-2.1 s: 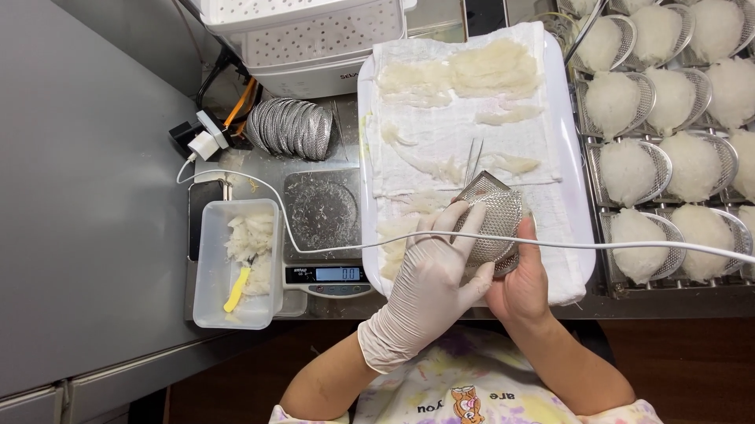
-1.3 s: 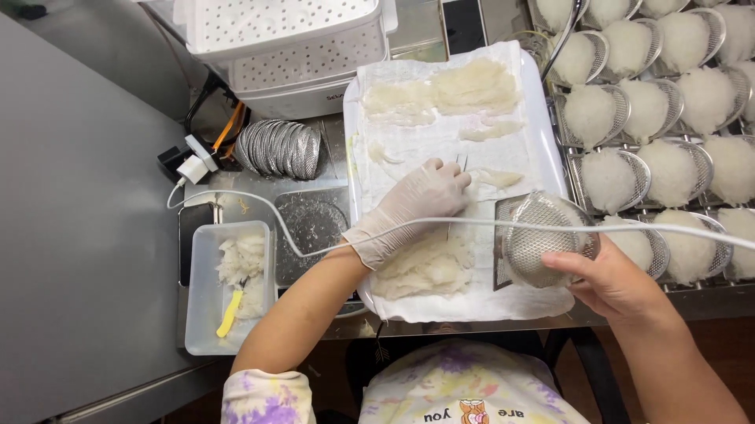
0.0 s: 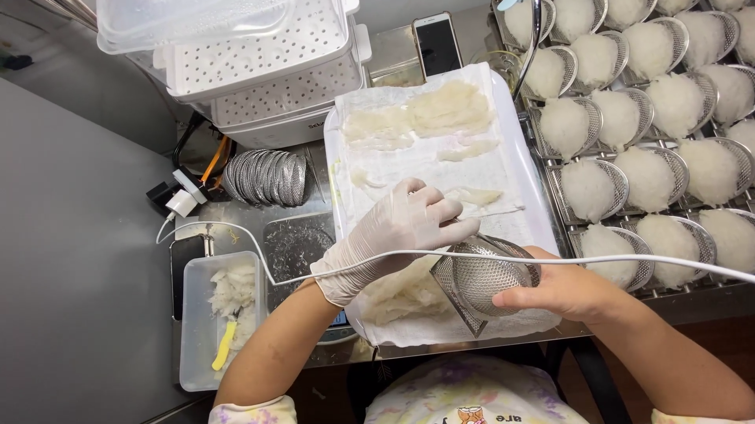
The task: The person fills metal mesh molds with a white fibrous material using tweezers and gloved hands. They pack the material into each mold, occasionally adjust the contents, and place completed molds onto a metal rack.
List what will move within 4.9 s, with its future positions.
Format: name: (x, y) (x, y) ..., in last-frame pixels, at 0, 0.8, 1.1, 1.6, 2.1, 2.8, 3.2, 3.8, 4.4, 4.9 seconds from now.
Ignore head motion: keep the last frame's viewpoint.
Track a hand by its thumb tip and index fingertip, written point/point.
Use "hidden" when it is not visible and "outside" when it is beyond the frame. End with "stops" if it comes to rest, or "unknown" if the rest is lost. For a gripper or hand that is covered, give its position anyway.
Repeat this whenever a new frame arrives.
metal mesh mold filled with white fiber: (486, 280) (482, 294) (485, 288) (512, 238) (501, 232) (506, 224) (505, 232) (505, 226) (501, 228) (491, 228)
oval metal mesh cover: (488, 280) (484, 297) (487, 289) (513, 241) (498, 235) (507, 229) (507, 237) (508, 229) (504, 229) (492, 230)
metal tweezers: (479, 237) (505, 258) (481, 244) (439, 215) (451, 236) (450, 248) (454, 252) (479, 283) (460, 274) (453, 282)
left hand: (462, 216)/(469, 222) (502, 252)/(491, 254) (464, 217)/(467, 222) (417, 229)/(425, 212) (428, 256)/(435, 246) (439, 268)/(439, 251) (445, 269)/(446, 258) (448, 277)/(462, 276) (431, 263)/(442, 265) (415, 279)/(431, 270)
right hand: (496, 298)/(482, 274) (494, 298)/(476, 285) (490, 300)/(473, 290) (502, 253)/(492, 232) (500, 251)/(506, 220) (517, 250)/(520, 226) (514, 231)/(514, 201) (518, 228)/(514, 204) (513, 231)/(507, 204) (499, 247)/(493, 228)

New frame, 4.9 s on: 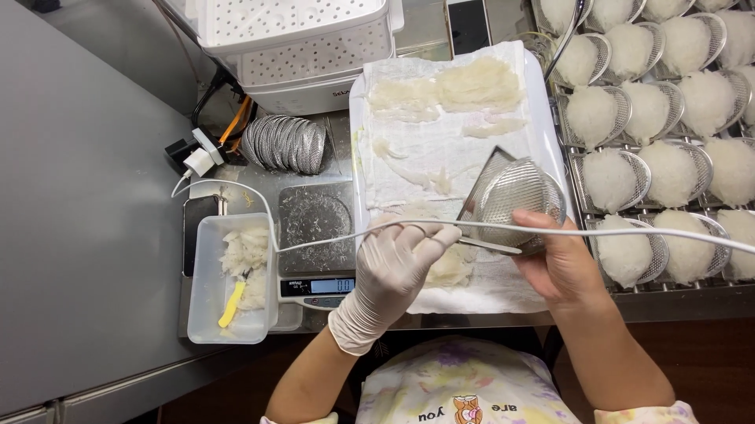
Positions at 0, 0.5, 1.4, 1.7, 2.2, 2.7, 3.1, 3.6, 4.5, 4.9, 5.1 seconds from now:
metal mesh mold filled with white fiber: (514, 203) (482, 263) (489, 261) (507, 226) (502, 214) (510, 210) (517, 208) (531, 201) (537, 196) (528, 208) (525, 209)
oval metal mesh cover: (514, 205) (480, 263) (491, 261) (508, 229) (500, 216) (509, 212) (519, 212) (534, 203) (540, 200) (530, 209) (526, 212)
metal tweezers: (479, 243) (511, 230) (477, 218) (455, 207) (453, 215) (451, 202) (466, 220) (477, 224) (481, 238) (478, 212) (493, 209)
left hand: (439, 240)/(457, 232) (489, 212)/(484, 207) (452, 197)/(447, 204) (433, 213)/(439, 207) (437, 227)/(438, 231) (428, 228)/(428, 239) (450, 225)/(446, 236) (457, 235)/(457, 234) (459, 245)/(464, 237) (454, 228)/(453, 231) (461, 223)/(470, 221)
right hand: (521, 222)/(515, 204) (491, 273)/(479, 259) (496, 273)/(476, 255) (500, 245)/(496, 217) (497, 233)/(504, 209) (508, 221)/(517, 202) (521, 225)/(525, 212) (539, 205)/(544, 180) (551, 201)/(554, 182) (538, 210)/(543, 182) (528, 221)/(536, 196)

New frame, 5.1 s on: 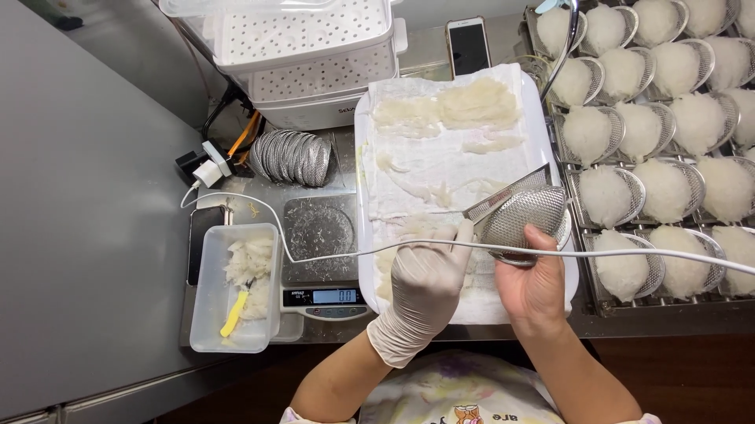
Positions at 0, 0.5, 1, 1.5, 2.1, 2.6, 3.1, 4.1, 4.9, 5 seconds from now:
metal mesh mold filled with white fiber: (521, 218) (536, 218) (523, 221) (519, 222) (531, 224) (533, 226) (531, 225) (536, 216) (550, 266) (552, 263)
oval metal mesh cover: (523, 221) (542, 223) (533, 223) (527, 221) (527, 223) (522, 233) (537, 226) (513, 200) (466, 196) (466, 196)
metal tweezers: (487, 212) (455, 189) stops
left hand: (459, 229)/(467, 227) (433, 202)/(436, 196) (521, 266)/(513, 208) (510, 261)/(510, 196) (513, 272)/(501, 199) (518, 275)/(494, 211) (528, 266)/(514, 203) (502, 254)/(487, 191) (511, 246)/(526, 237) (511, 240)/(522, 238)
right hand: (524, 230)/(531, 206) (536, 232)/(545, 210) (567, 226)/(536, 204) (562, 226)/(526, 201) (570, 227)/(535, 195) (579, 234)/(547, 200) (573, 237)/(541, 203) (597, 211)/(544, 185) (585, 227)/(518, 226) (592, 213)/(513, 229)

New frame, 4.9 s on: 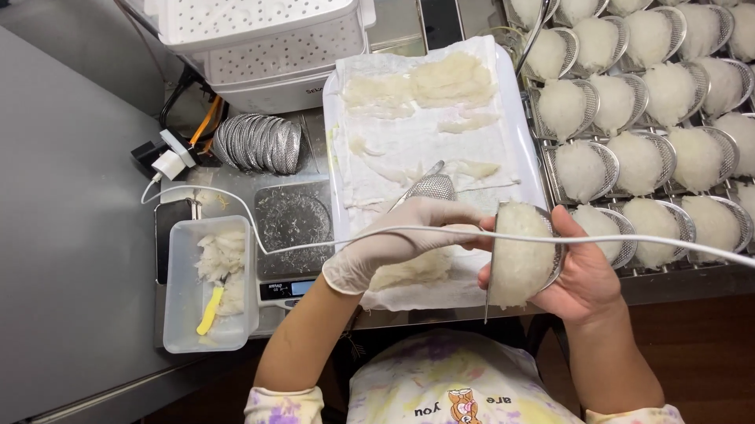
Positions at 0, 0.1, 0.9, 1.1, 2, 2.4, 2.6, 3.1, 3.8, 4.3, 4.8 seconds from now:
metal mesh mold filled with white fiber: (523, 254) (523, 253) (542, 219) (546, 217) (529, 217) (516, 224) (514, 221) (506, 215) (504, 222) (495, 229) (491, 231)
oval metal mesh cover: (429, 192) (429, 192) (435, 189) (400, 150) (384, 156) stops
thin white fiber strand: hidden hidden hidden hidden hidden hidden (410, 201) (423, 189) (435, 198) (443, 184) (448, 187)
left hand: (483, 237)/(498, 226) (482, 231)/(494, 228) (447, 221)/(429, 160) (416, 169)/(390, 121) (389, 218)/(396, 211) (414, 200)/(413, 202) (417, 203)/(416, 202) (422, 196)/(428, 175) (430, 190)/(444, 175) (438, 184)/(448, 161) (447, 191)/(450, 167)
right hand: (556, 214)/(490, 215) (563, 200)/(485, 220) (583, 191)/(523, 186) (590, 194)/(533, 185) (561, 205)/(522, 189) (547, 210)/(509, 190) (546, 208)/(507, 187) (540, 201)/(497, 180) (539, 201)/(490, 185) (526, 206)/(476, 197) (523, 208)/(486, 194)

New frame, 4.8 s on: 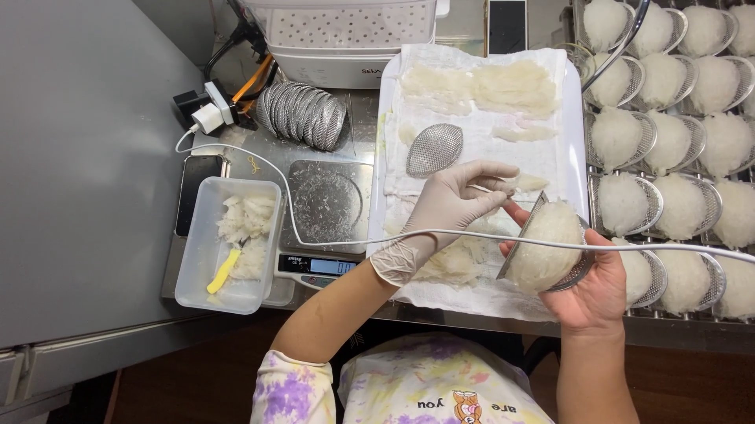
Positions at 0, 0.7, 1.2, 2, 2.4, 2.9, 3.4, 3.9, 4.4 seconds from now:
thin white fiber strand: (508, 193) (508, 198) (497, 222) (516, 224) (510, 203) (516, 203) (512, 202) (509, 202) (505, 203)
left hand: (508, 197)/(515, 174) (496, 181)/(514, 171) (486, 223)/(489, 191) (500, 230)/(515, 234) (481, 195)/(487, 195) (502, 202)/(505, 198) (499, 200)/(507, 193) (491, 195)/(496, 207) (488, 183)/(492, 193)
right hand: (587, 228)/(547, 207) (573, 227)/(526, 207) (576, 227)/(532, 206) (590, 240)/(527, 219) (580, 227)/(522, 211) (567, 225)/(526, 210) (568, 230)/(526, 210) (568, 231)/(524, 211) (571, 231)/(519, 218)

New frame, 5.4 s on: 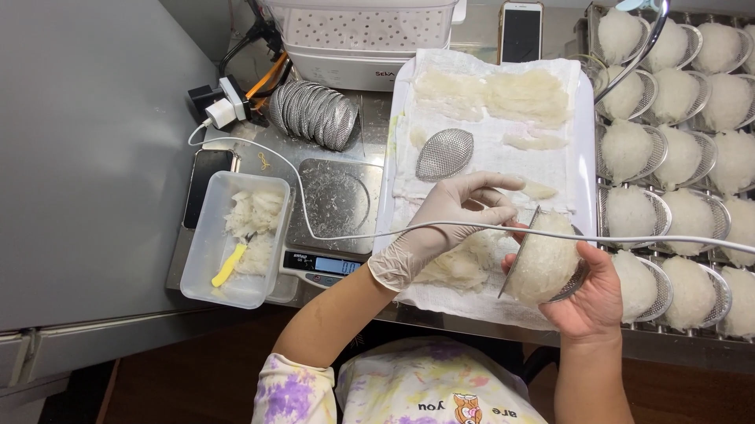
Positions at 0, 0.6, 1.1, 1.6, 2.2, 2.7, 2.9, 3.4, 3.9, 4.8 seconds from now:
metal mesh mold filled with white fiber: (543, 257) (564, 245) (566, 233) (542, 229) (533, 229) (518, 230) (515, 234) (511, 234) (517, 227) (510, 224)
thin white fiber strand: (524, 208) (512, 208) (496, 206) (504, 207) (508, 205) (530, 190) (544, 188) (569, 190) (553, 217) hidden
left hand: (514, 212)/(522, 188) (489, 199)/(496, 173) (458, 200)/(463, 169) (491, 210)/(499, 188) (493, 205)/(502, 195) (522, 196)/(525, 179) (537, 190)/(539, 175) (566, 188)/(568, 174) (541, 220)/(545, 209) (527, 249)/(523, 240)
right hand: (582, 243)/(532, 223) (605, 234)/(557, 206) (610, 222)/(552, 192) (581, 217)/(551, 190) (569, 215)/(539, 192) (555, 218)/(530, 195) (551, 224)/(528, 202) (544, 224)/(525, 204) (545, 221)/(529, 204) (537, 225)/(517, 201)

